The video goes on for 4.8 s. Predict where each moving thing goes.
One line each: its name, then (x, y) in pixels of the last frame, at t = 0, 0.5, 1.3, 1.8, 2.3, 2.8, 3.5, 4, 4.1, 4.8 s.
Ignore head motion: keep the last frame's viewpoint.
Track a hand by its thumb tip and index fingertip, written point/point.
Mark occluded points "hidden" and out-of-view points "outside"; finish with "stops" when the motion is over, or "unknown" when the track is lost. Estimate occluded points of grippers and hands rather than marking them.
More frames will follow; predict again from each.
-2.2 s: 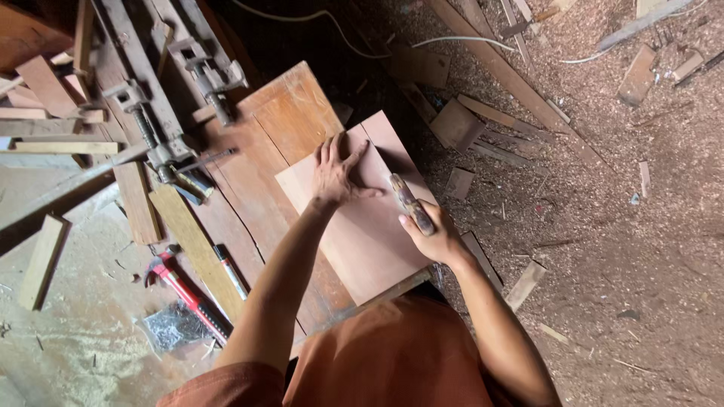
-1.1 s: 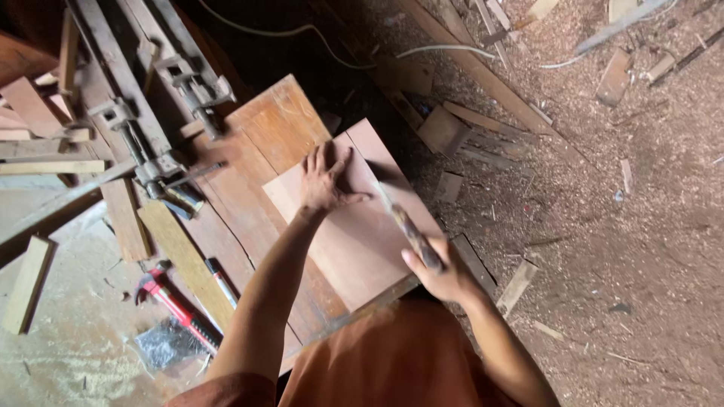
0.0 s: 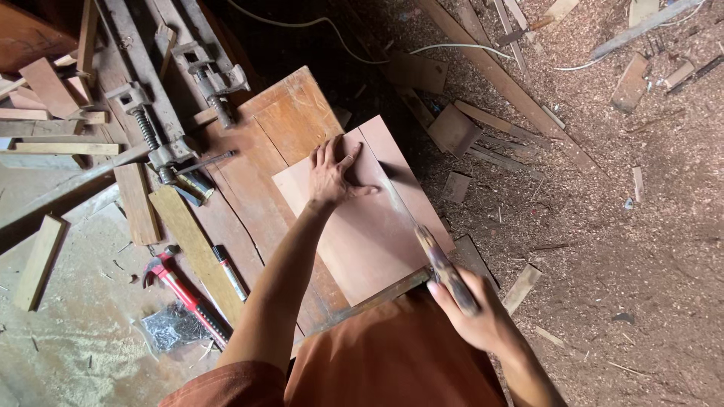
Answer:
hand saw with wooden handle: (425, 237) (402, 201) (416, 221) (406, 207) (421, 236) (425, 236) (420, 221) (401, 202) (410, 203) (394, 186)
left hand: (380, 196)/(358, 145) (378, 195)/(359, 144) (377, 193)/(357, 144) (376, 192)/(356, 142) (378, 194)/(359, 145) (380, 190)/(358, 140) (375, 181)/(352, 135) stops
right hand: (432, 283)/(443, 297) (403, 235)/(421, 249) (422, 263)/(434, 276) (406, 237)/(421, 249) (426, 286)/(435, 294) (435, 290)/(442, 298) (428, 267)/(443, 278) (401, 229)/(414, 234) (416, 243)/(426, 250) (388, 213)/(399, 219)

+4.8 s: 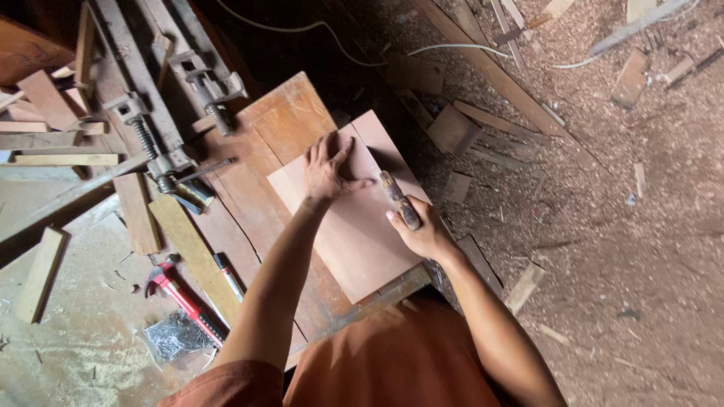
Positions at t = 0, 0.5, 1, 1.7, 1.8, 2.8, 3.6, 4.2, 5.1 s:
hand saw with wooden handle: (391, 187) (425, 236) (413, 219) (392, 199) (393, 199) (388, 180) (389, 177) (389, 178) (403, 198)
thin pinkish plywood sheet: (361, 207) (358, 205) (359, 209) (352, 219) (355, 218) (357, 210) (351, 183) (348, 183) (349, 177)
left hand: (372, 186)/(347, 137) (371, 184)/(349, 140) (369, 184)/(345, 139) (373, 190)/(353, 143) (373, 192)/(354, 144) (391, 223)/(359, 171) (382, 197)/(345, 145) (381, 196)/(345, 145) (382, 191)/(348, 141)
right hand: (387, 213)/(398, 219) (434, 284)/(447, 295) (419, 263)/(433, 275) (390, 226)/(397, 231) (390, 229)/(398, 235) (380, 201)/(390, 200) (390, 210)/(397, 220) (392, 207)/(400, 219) (410, 232)/(413, 224)

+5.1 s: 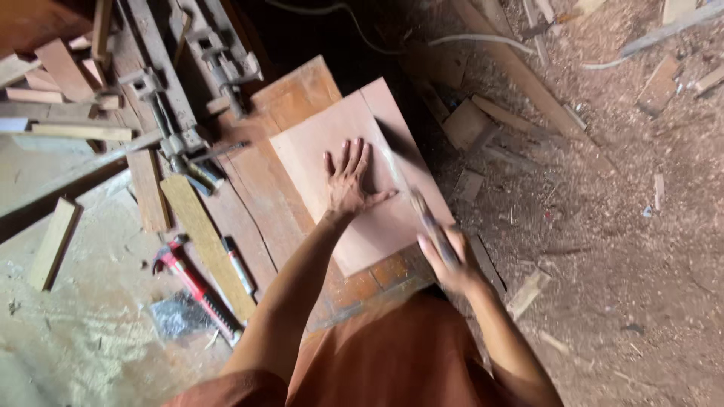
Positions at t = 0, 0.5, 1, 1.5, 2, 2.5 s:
hand saw with wooden handle: (416, 203) (399, 168) (413, 199) (434, 234) (418, 219) (401, 174)
right hand: (421, 239)/(425, 231) (399, 197)/(404, 205) (420, 237)/(429, 247) (443, 281)/(445, 282) (423, 253)/(427, 260) (401, 212)/(411, 222)

